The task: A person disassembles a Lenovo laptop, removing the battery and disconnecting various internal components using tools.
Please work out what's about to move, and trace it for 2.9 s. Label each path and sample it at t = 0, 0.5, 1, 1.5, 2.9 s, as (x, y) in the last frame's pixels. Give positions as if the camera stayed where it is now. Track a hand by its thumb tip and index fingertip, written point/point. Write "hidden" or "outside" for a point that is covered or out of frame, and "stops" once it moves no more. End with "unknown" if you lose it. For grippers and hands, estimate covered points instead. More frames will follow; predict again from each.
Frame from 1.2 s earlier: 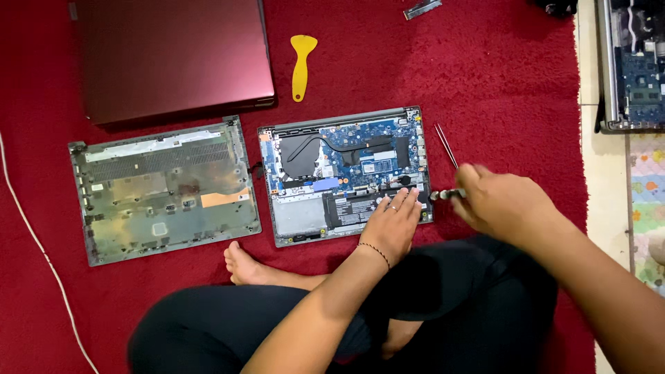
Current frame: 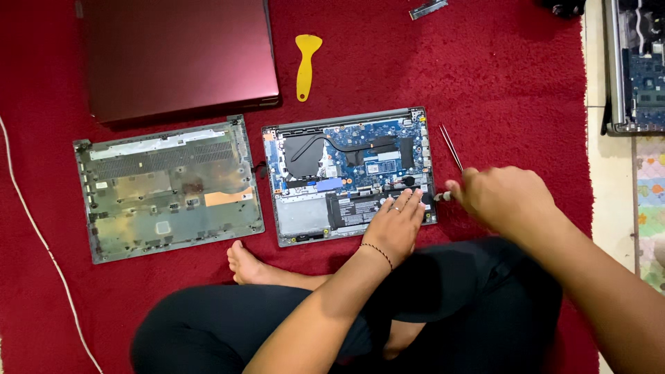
screwdriver with white-banded shaft: (449, 195) (447, 196) (445, 198) (448, 196) (494, 153)
left hand: (414, 232)/(425, 204) (413, 228)/(424, 204) (414, 232)/(426, 206) (413, 228)/(424, 205) (125, 205)/(86, 202)
right hand: (451, 185)/(477, 186) (447, 186)/(475, 189) (446, 191)/(474, 187) (448, 204)/(461, 187) (495, 171)/(505, 168)

